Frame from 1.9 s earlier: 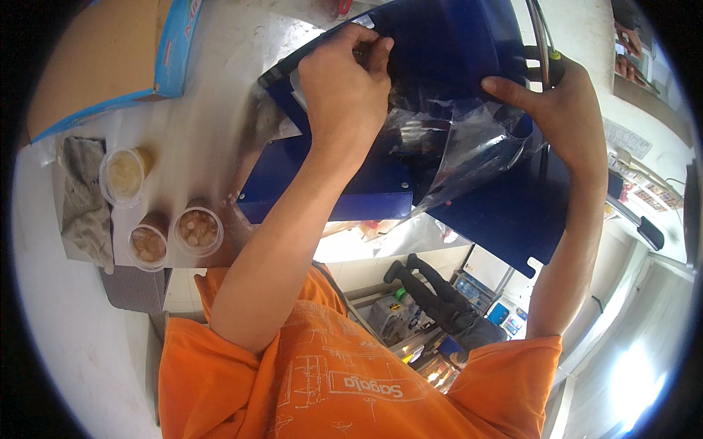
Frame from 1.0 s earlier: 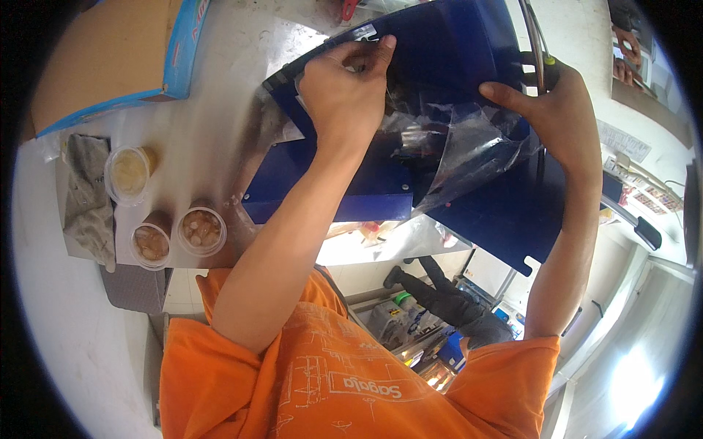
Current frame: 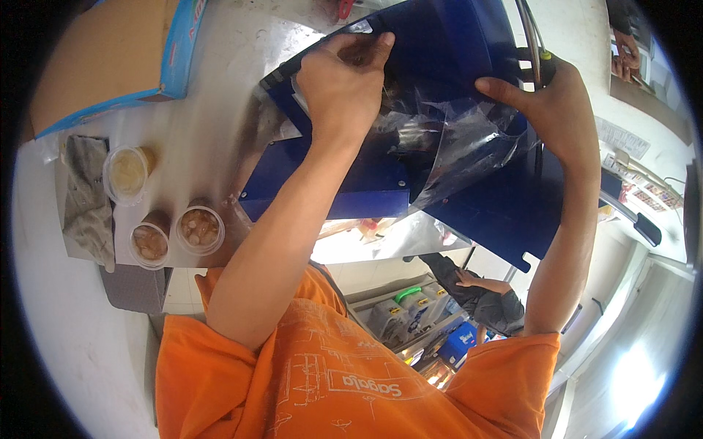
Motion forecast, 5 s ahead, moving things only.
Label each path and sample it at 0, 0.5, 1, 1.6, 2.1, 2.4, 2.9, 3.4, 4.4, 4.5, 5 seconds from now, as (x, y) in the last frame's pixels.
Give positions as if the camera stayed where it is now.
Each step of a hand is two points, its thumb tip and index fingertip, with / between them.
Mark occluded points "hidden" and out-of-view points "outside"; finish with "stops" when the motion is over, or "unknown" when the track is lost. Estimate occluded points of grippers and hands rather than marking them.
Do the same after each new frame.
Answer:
black and yellow screwdriver: (546, 58) (543, 57) (533, 52) (528, 50) hidden hidden hidden (543, 87) (280, 284) (258, 284) (171, 262)
clear plastic sealing film: (465, 147) (465, 147) (465, 147) (465, 147) (465, 147) (465, 147) (475, 183) (464, 182) (470, 165) stops
left hand: (386, 41)/(371, 50) (384, 47)/(371, 46) (380, 39)/(370, 53) (379, 44)/(360, 44) (375, 39)/(361, 37) (380, 87)/(351, 83) (431, 226)/(433, 197) (424, 246)/(442, 196) (182, 323)/(175, 298) (97, 262)/(93, 248) (95, 196)/(89, 190)
right hand: (487, 87)/(511, 73) (485, 88)/(513, 76) (478, 86)/(511, 72) (487, 85)/(524, 81) (484, 91)/(517, 79) (476, 82)/(508, 69) (497, 109)/(524, 69) (509, 119)/(542, 68) (261, 297)/(272, 287) (245, 303)/(257, 287) (170, 275)/(176, 265)

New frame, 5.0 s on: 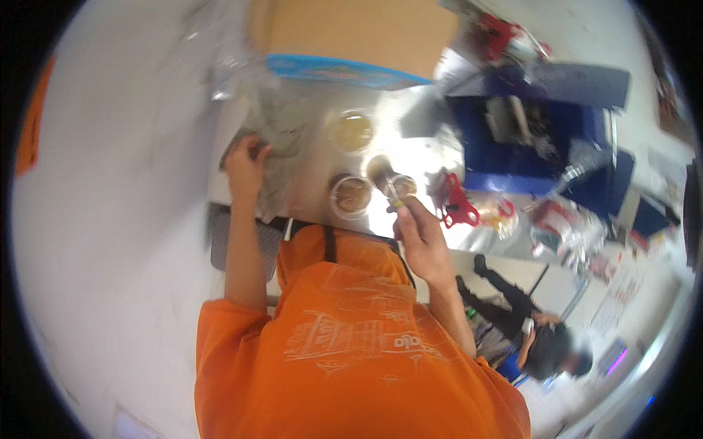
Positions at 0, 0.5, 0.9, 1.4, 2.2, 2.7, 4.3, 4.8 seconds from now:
black and yellow screwdriver: (397, 204) (457, 183) (553, 178) (568, 214) (572, 211) (581, 185) (637, 242) (595, 182)
clear plastic sealing film: (577, 170) (577, 170) (577, 170) (577, 170) (577, 170) (577, 170) (596, 220) (593, 190)
left hand: (262, 147)/(254, 140) (251, 151)/(248, 147) (366, 166)/(362, 156) (564, 160)/(561, 151) (546, 162)/(538, 158) (551, 164)/(546, 163) (587, 205)/(585, 203) (553, 156)/(549, 151)
right hand: (399, 212)/(394, 209) (471, 170)/(453, 161) (561, 180)/(556, 170) (576, 219)/(576, 203) (580, 218)/(578, 200) (578, 187)/(574, 177) (627, 229)/(624, 220) (593, 182)/(587, 184)

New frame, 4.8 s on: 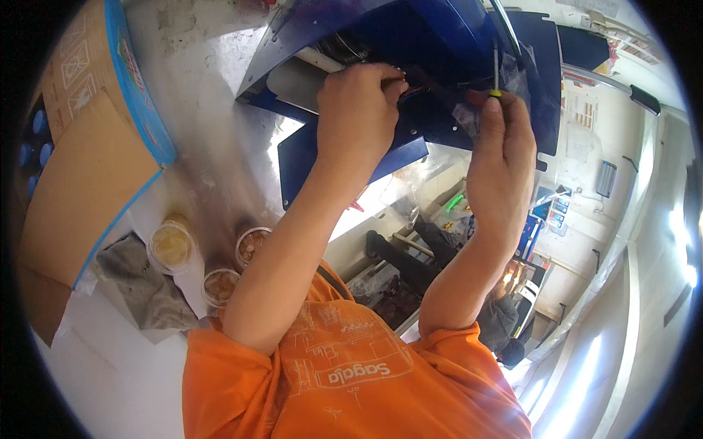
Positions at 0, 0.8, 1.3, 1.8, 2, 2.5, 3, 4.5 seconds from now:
black and yellow screwdriver: (495, 95) (576, 183) (548, 221) (466, 209) (461, 211) (452, 207) (431, 181) (458, 190)
clear plastic sealing film: (500, 93) (504, 190) (520, 195) stops
left hand: (403, 86)/(395, 78) (385, 84)/(403, 72) (402, 80)/(404, 71) (407, 75)/(398, 72) (409, 77)/(399, 72) (402, 79)/(393, 66) (394, 77)/(384, 73) (387, 81)/(361, 77)
right hand: (491, 101)/(484, 102) (585, 182)/(559, 156) (553, 225)/(536, 190) (457, 218)/(453, 195) (459, 219)/(449, 199) (448, 216)/(440, 197) (425, 191)/(426, 168) (453, 198)/(445, 185)

